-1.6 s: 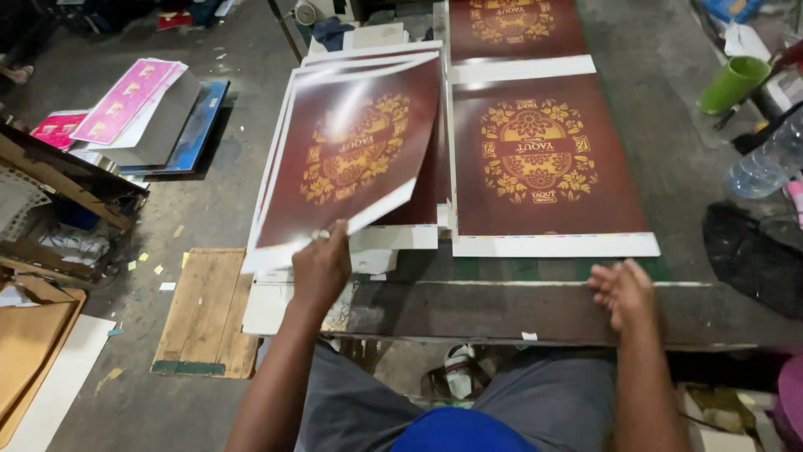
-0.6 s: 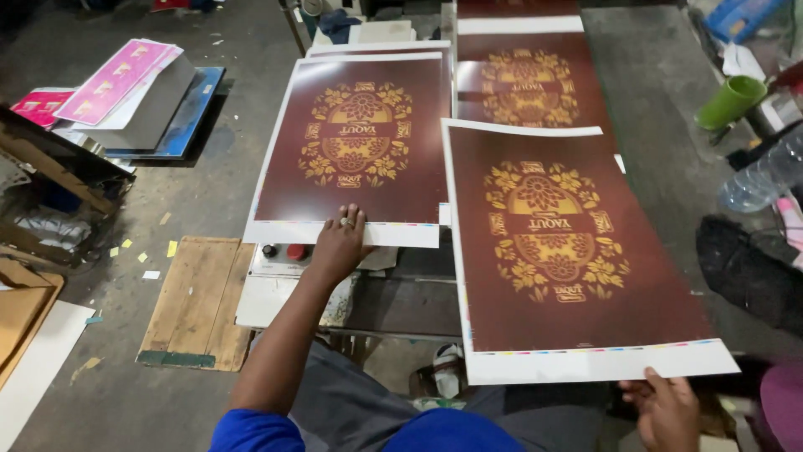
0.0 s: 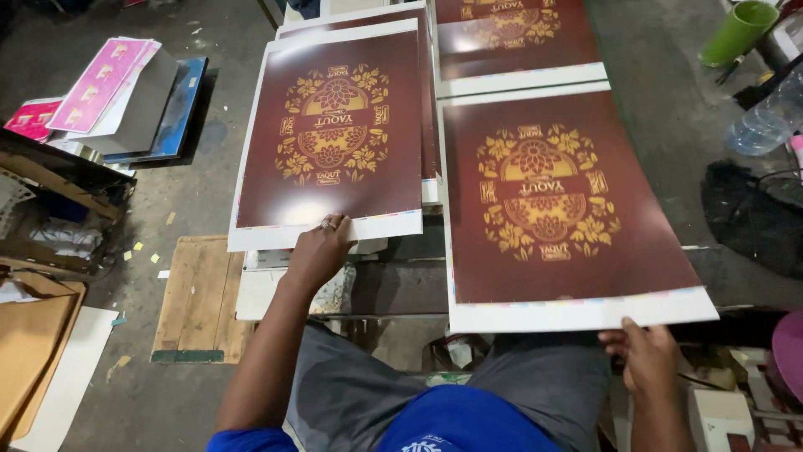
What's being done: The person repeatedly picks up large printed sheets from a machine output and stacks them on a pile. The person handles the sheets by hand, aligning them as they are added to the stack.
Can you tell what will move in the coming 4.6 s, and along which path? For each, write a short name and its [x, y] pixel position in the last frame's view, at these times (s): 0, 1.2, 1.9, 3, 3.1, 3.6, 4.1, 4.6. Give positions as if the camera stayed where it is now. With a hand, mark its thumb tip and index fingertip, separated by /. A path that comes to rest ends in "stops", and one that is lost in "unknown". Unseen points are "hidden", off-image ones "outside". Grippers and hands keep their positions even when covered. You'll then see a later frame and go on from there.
maroon and gold printed sheet: [542, 195] outside outside outside outside outside outside hidden
maroon and gold printed sheet: [333, 126] [446, 190] [558, 214] [500, 153] stops
maroon and gold printed sheet: hidden [303, 130] [337, 122] [328, 131] [331, 133] [400, 195] [534, 207] [540, 241]
left hand: [351, 240]/[344, 219] [376, 248]/[375, 234] [347, 222]/[347, 213] [324, 222]/[324, 212] [337, 236]/[336, 220] [468, 309]/[464, 288] [388, 229]/[351, 183] [351, 198]/[346, 207]
right hand: [628, 321]/[627, 314] [579, 306]/[573, 297] [669, 360]/[666, 355] [624, 255]/[625, 249] [616, 267]/[621, 256] [514, 289]/[508, 277] [669, 332]/[670, 315] [678, 355]/[683, 339]

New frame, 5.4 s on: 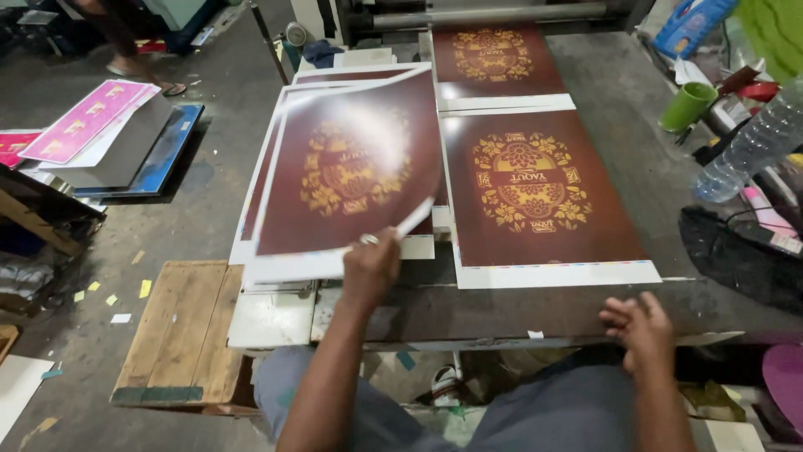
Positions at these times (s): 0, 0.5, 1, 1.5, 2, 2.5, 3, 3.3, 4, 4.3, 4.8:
maroon and gold printed sheet: [355, 161] [430, 187] [546, 202] [548, 225] [550, 188] [579, 62] stops
maroon and gold printed sheet: hidden [304, 150] [304, 150] [356, 147] [361, 149] [386, 170] [446, 196] [519, 208] [594, 240] [577, 228] [485, 28]
maroon and gold printed sheet: hidden hidden hidden hidden hidden hidden [437, 104] [437, 104] [425, 137] [424, 140] [420, 144]
left hand: [396, 240]/[392, 236] [493, 313]/[475, 287] [407, 260]/[383, 218] [379, 224]/[375, 225] [382, 228]/[378, 226] [408, 248]/[407, 240] [487, 309]/[475, 286] [408, 251]/[388, 216] [380, 227]/[377, 227] [383, 229]/[378, 229] [401, 244]/[398, 241]
right hand: [627, 297]/[627, 288] [520, 303]/[504, 299] [668, 343]/[665, 330] [682, 378]/[678, 370] [654, 331]/[652, 324] [610, 316]/[613, 307] [520, 311]/[512, 309] [614, 332]/[611, 324] [693, 396]/[689, 390] [665, 369]/[666, 356] [634, 308]/[639, 298]

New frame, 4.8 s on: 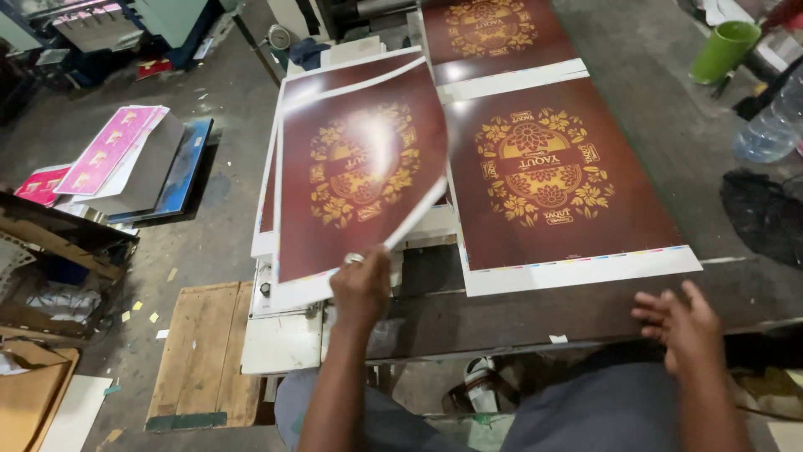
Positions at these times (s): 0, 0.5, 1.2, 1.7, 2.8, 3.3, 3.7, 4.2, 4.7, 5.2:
maroon and gold printed sheet: [361, 163] [426, 194] [574, 230] [584, 242] [492, 59] stops
maroon and gold printed sheet: hidden [324, 116] [345, 139] [348, 143] [356, 180] [470, 200] [510, 210] [566, 225] [556, 158] [530, 72]
maroon and gold printed sheet: hidden hidden hidden hidden [200, 126] [200, 126] [200, 126] [346, 128] [378, 145] [395, 152]
left hand: [386, 254]/[383, 252] [476, 303]/[463, 286] [370, 240]/[361, 225] [370, 236]/[359, 224] [464, 301]/[458, 286] [397, 261]/[395, 248] [384, 249]/[362, 221] [352, 234]/[350, 233] [355, 273]/[354, 266] [423, 300]/[418, 278]
right hand: [659, 289]/[666, 275] [532, 301]/[525, 300] [726, 361]/[721, 350] [725, 377]/[722, 367] [539, 321]/[535, 308] [625, 310]/[629, 293] unknown

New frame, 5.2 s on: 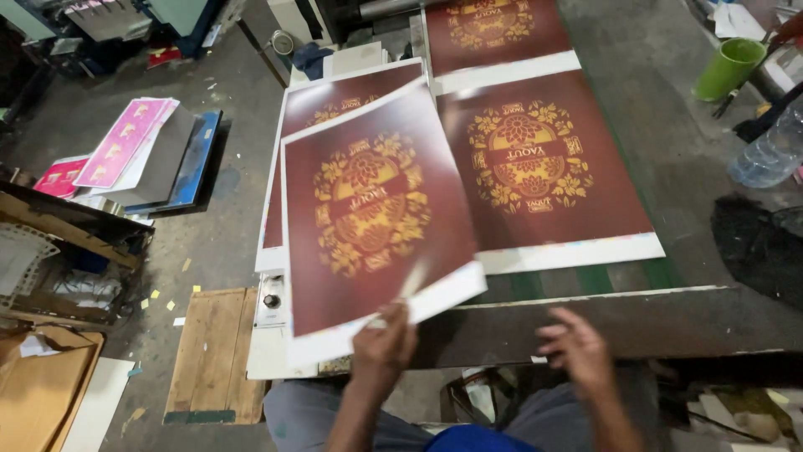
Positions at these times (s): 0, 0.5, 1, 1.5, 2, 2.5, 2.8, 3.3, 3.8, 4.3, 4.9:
maroon and gold printed sheet: [368, 205] [452, 223] [577, 258] [554, 256] [476, 29] stops
maroon and gold printed sheet: [324, 108] [324, 108] [324, 108] [339, 181] [333, 149] [242, 121] [293, 149] [305, 149] [391, 134] [500, 174] [511, 148]
maroon and gold printed sheet: hidden hidden hidden hidden hidden hidden [245, 170] [245, 170] [245, 170] [245, 170] [339, 142]
left hand: [409, 323]/[404, 303] [411, 297]/[412, 287] [378, 254]/[359, 231] [369, 253]/[355, 243] [360, 249]/[352, 253] [370, 268]/[372, 254] [393, 311]/[389, 299] [362, 313]/[361, 300] [353, 289]/[350, 273] [370, 260]/[350, 228] [350, 243]/[350, 234]
right hand: [559, 324]/[557, 311] [586, 326]/[584, 318] [715, 396]/[718, 382] [663, 368]/[665, 355] [644, 313]/[631, 316] [428, 282]/[427, 265] [443, 254]/[439, 257] [468, 257]/[467, 255] [547, 250]/[550, 245] [648, 303]/[649, 297] [622, 262]/[623, 255]

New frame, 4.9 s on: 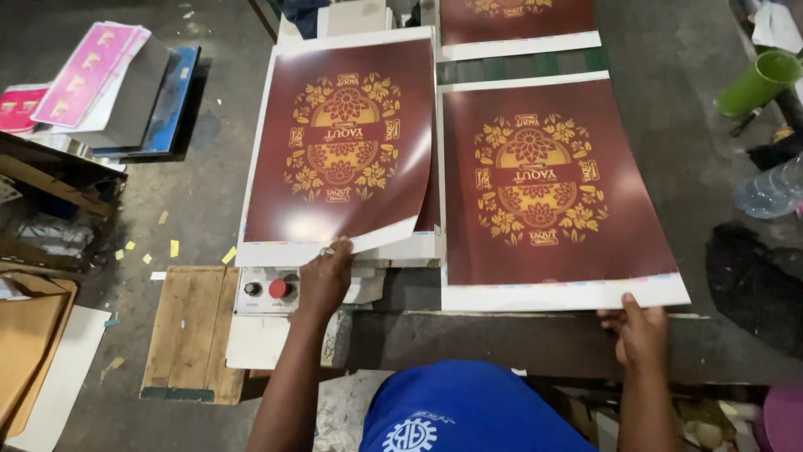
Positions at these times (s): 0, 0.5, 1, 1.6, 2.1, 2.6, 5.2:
maroon and gold printed sheet: [540, 178] outside stops
maroon and gold printed sheet: [345, 138] [346, 141] [442, 178] [545, 204] [563, 216] [571, 216] hidden
left hand: [348, 252]/[349, 242] [350, 256]/[350, 239] [348, 278]/[335, 272] [260, 294]/[242, 297] [310, 314]/[291, 307] [449, 299]/[423, 270] [438, 33]/[438, 40]
right hand: [625, 296]/[628, 287] [594, 248]/[611, 238] [543, 290]/[545, 292] [656, 339]/[663, 320] [647, 356]/[665, 350] [645, 345]/[661, 329] unknown

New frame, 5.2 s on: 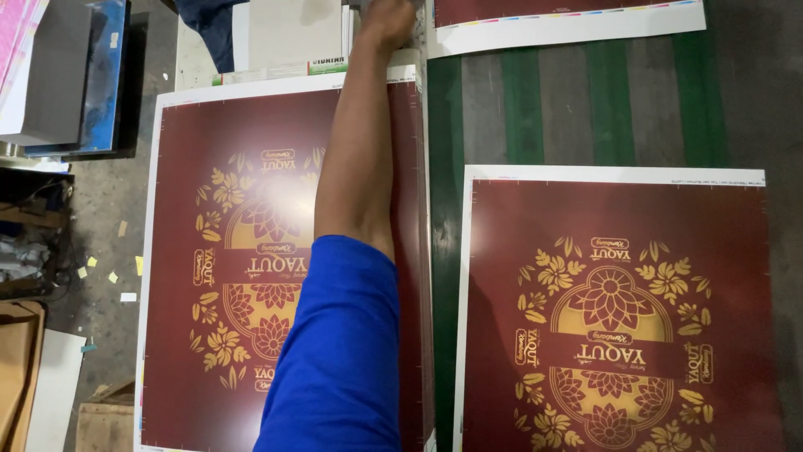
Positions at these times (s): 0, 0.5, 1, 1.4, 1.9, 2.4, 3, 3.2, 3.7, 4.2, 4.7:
maroon and gold printed sheet: hidden hidden [616, 289] [552, 312] [529, 262] [524, 250] stops
maroon and gold printed sheet: [257, 270] [257, 270] [257, 270] [257, 270] [257, 270] [257, 270] [257, 270] [257, 270] [257, 270] [257, 270] [302, 331]
black control knob: outside outside outside outside [201, 413] [202, 418] [198, 426] [198, 428] outside stops
left hand: [404, 2]/[406, 5] outside [371, 345]/[362, 308] [344, 427]/[302, 384] [198, 416]/[199, 422] [210, 410]/[194, 408] [208, 412]/[192, 417] [207, 413]/[194, 417] [246, 423]/[203, 419] [340, 423]/[308, 375] outside

